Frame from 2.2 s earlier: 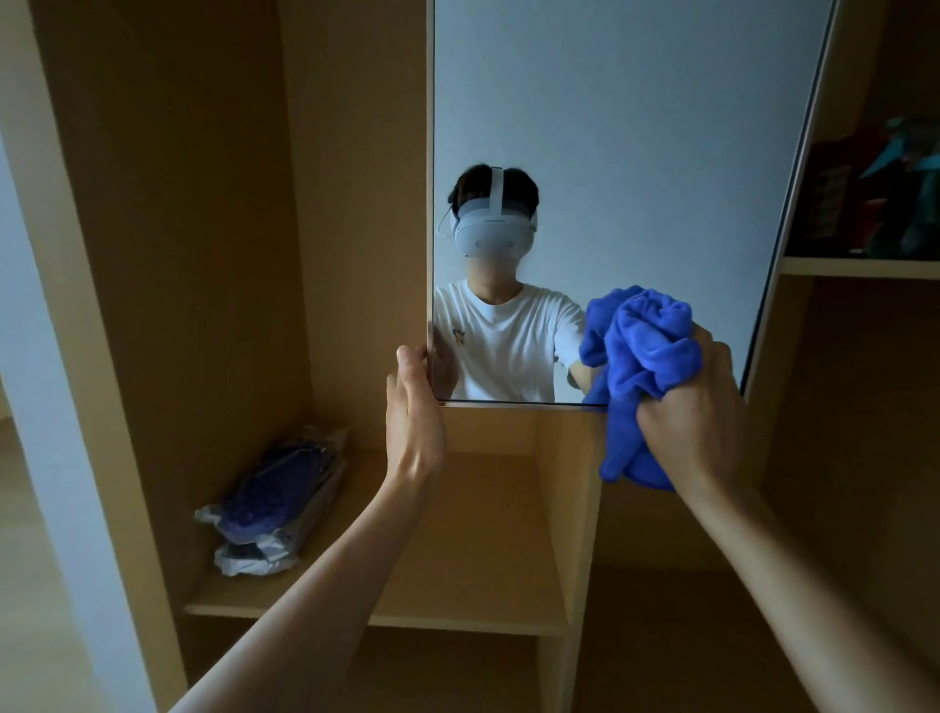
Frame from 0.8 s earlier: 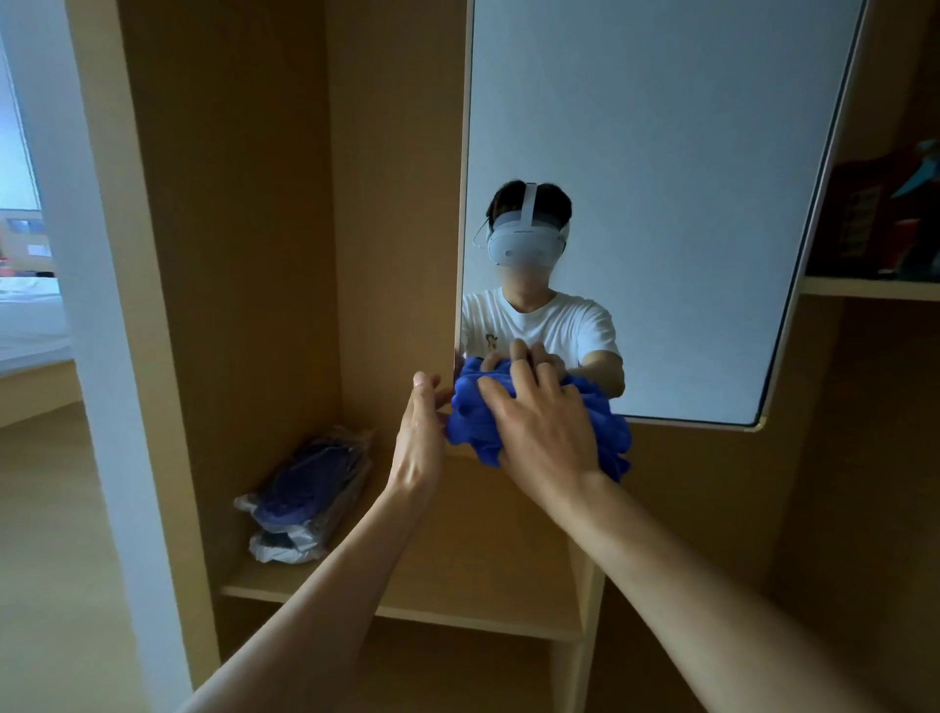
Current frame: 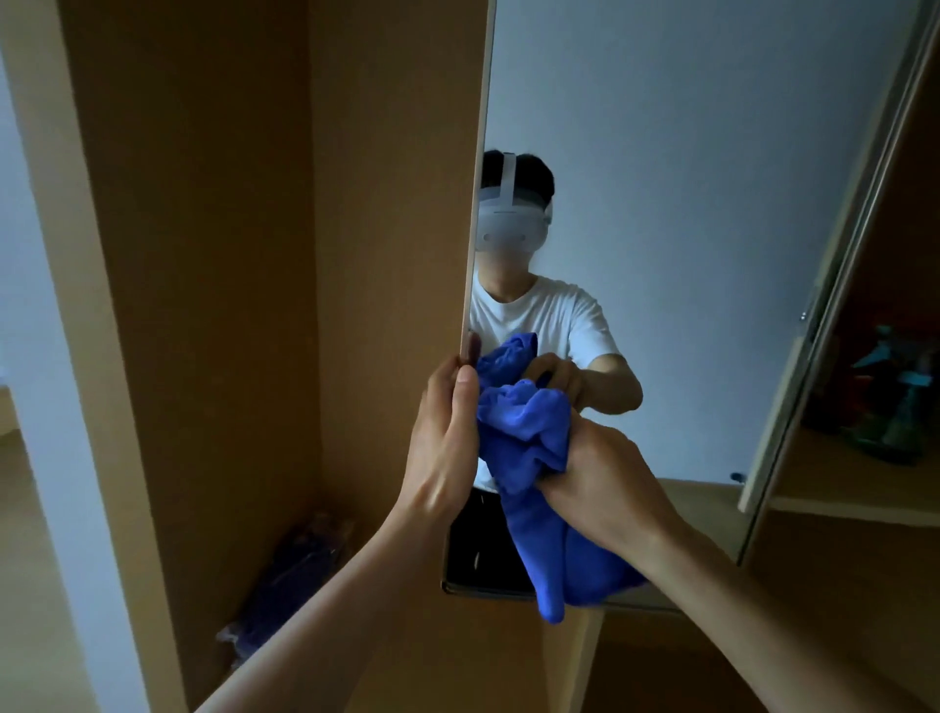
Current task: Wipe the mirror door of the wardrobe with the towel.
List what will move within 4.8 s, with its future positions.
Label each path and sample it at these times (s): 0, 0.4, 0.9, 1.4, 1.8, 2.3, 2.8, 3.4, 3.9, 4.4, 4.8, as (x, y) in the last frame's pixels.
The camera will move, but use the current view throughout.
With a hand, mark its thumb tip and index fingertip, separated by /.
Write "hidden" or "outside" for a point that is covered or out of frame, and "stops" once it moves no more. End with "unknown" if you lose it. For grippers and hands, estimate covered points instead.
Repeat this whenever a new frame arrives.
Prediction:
blue towel: (546, 485) (608, 138) outside outside outside outside outside outside (608, 58) (574, 236) (553, 394)
left hand: (464, 367)/(475, 351) outside/(486, 24) outside outside outside outside outside outside outside/(518, 32) (448, 157)/(487, 233) (432, 320)/(477, 355)
right hand: (535, 463)/(512, 443) (586, 108)/(563, 73) outside outside outside outside outside outside (560, 114)/(536, 21) (542, 262)/(512, 202) (526, 406)/(495, 355)

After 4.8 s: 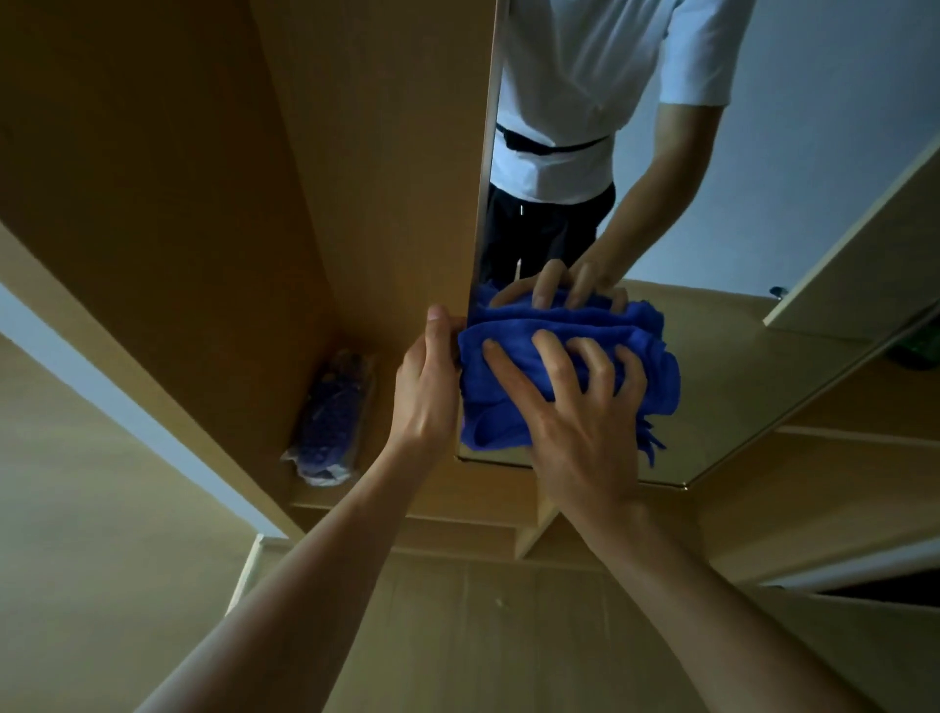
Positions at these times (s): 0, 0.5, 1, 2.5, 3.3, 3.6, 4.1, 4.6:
blue towel: (567, 385) (531, 481) (536, 518) hidden hidden hidden hidden hidden
left hand: (435, 302)/(487, 323) (441, 394)/(476, 416) (451, 413)/(455, 405) unknown
right hand: (537, 388)/(508, 336) (510, 496)/(490, 451) (516, 556)/(496, 494) unknown

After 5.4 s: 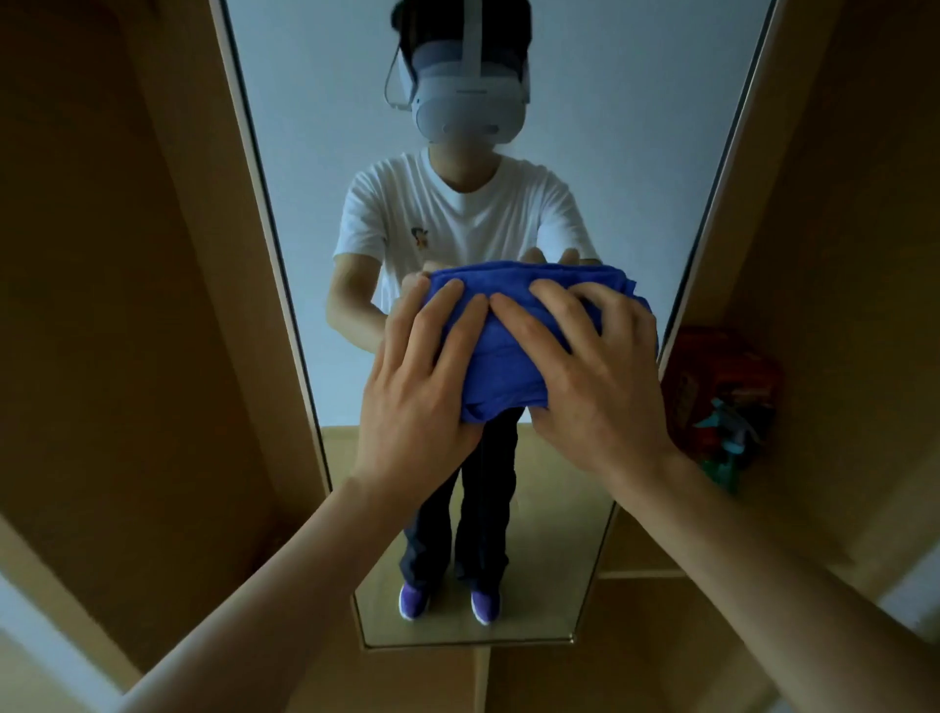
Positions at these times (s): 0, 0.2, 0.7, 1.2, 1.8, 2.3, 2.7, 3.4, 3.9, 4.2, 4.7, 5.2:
blue towel: (526, 338) (516, 409) (504, 547) (496, 626) (495, 683) (524, 662) (569, 540) (703, 191) outside outside outside outside
left hand: (490, 373)/(467, 302) (488, 441)/(465, 374) (468, 571)/(460, 514) (465, 660)/(460, 598) (463, 712)/(463, 654) (493, 696)/(496, 635) (531, 580)/(536, 506) (617, 246)/(652, 136) outside outside outside outside
right hand: (530, 371)/(511, 292) (526, 432)/(503, 367) (508, 558)/(491, 508) (499, 628)/(486, 594) (500, 688)/(482, 644) (538, 693)/(511, 627) (581, 573)/(560, 502) (717, 254)/(711, 125) outside outside outside outside

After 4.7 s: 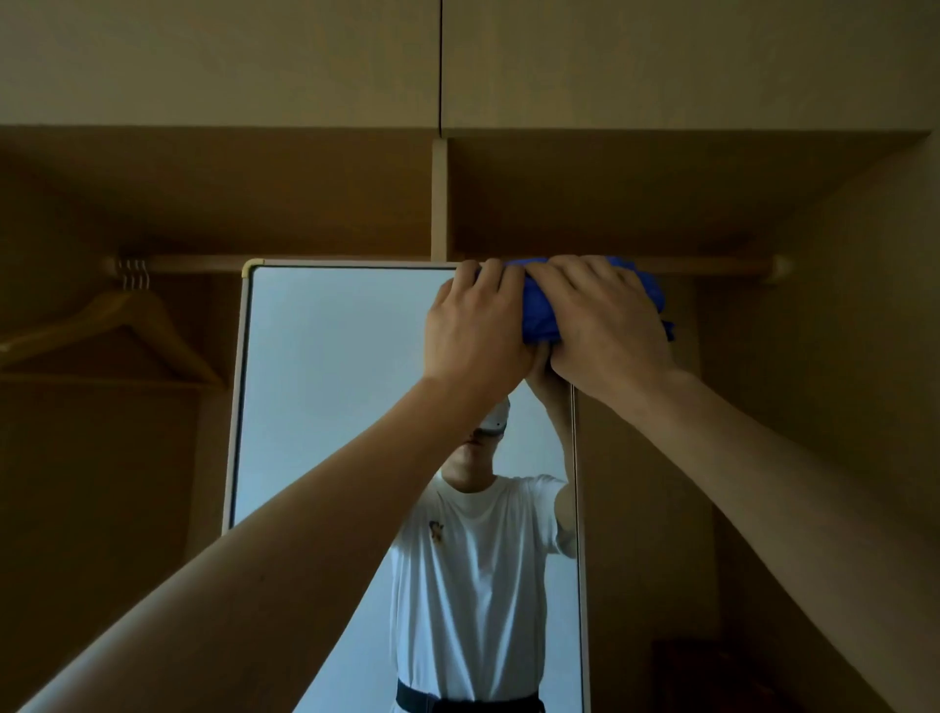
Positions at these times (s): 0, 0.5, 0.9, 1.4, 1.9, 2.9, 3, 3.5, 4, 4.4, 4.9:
blue towel: (561, 301) (558, 343) (555, 434) (555, 580) outside outside outside outside outside outside outside
left hand: (526, 335)/(514, 288) (528, 371)/(514, 323) (519, 470)/(509, 414) (520, 613)/(505, 544) outside outside outside outside outside outside outside
right hand: (552, 333)/(534, 273) (554, 382)/(538, 314) (541, 472)/(538, 404) (556, 618)/(543, 541) outside/(544, 712) outside outside outside outside outside outside

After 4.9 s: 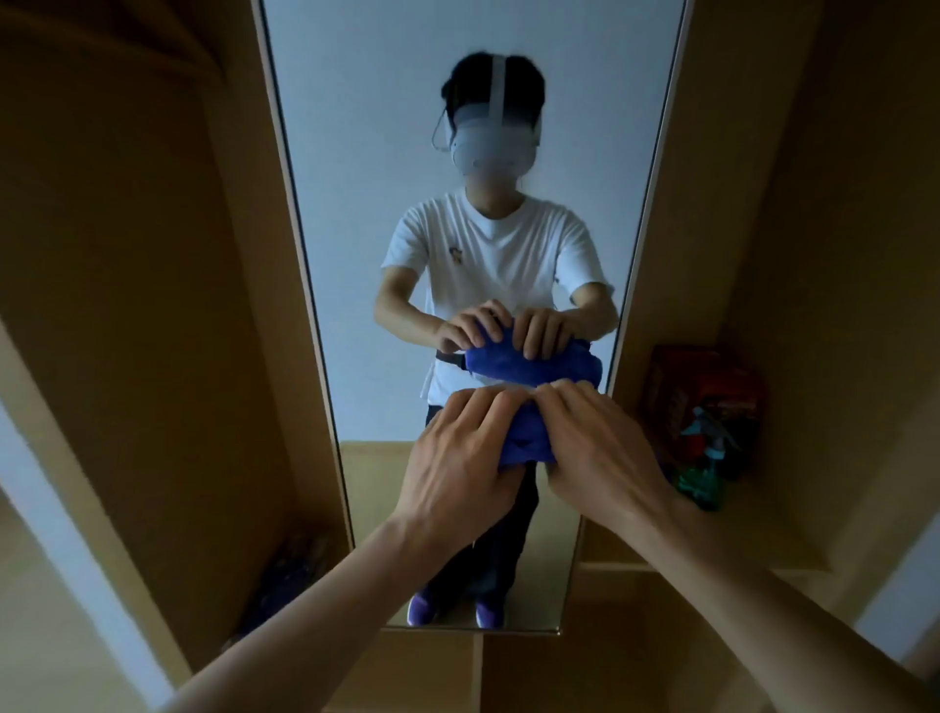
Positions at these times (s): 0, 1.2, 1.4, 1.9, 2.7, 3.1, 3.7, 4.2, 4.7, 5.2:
blue towel: (529, 434) outside outside outside outside outside outside outside outside outside
left hand: (514, 454)/(522, 406) outside outside outside outside outside outside outside outside outside
right hand: (552, 445)/(536, 417) outside outside outside outside outside outside outside outside outside

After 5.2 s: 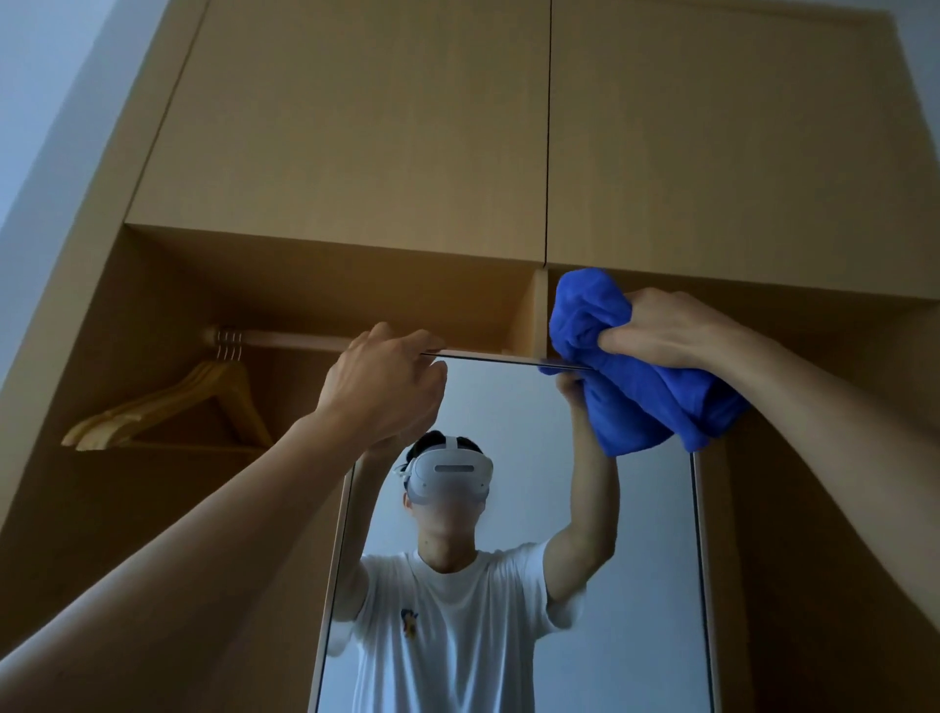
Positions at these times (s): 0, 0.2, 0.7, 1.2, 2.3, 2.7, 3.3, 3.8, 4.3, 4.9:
blue towel: (634, 360) (574, 356) (486, 345) (471, 347) (361, 457) (353, 514) (342, 613) (330, 666) outside outside
left hand: (440, 356)/(442, 336) (441, 363)/(438, 338) (407, 374)/(403, 332) (395, 409)/(380, 347) (341, 546)/(348, 553) (330, 633)/(342, 603) outside outside outside outside
right hand: (596, 338)/(613, 350) (541, 337)/(556, 344) (456, 329)/(476, 334) (442, 330)/(462, 335) (323, 469)/(320, 443) (321, 520)/(305, 486) (310, 641)/(304, 591) (294, 690)/(285, 633) outside outside

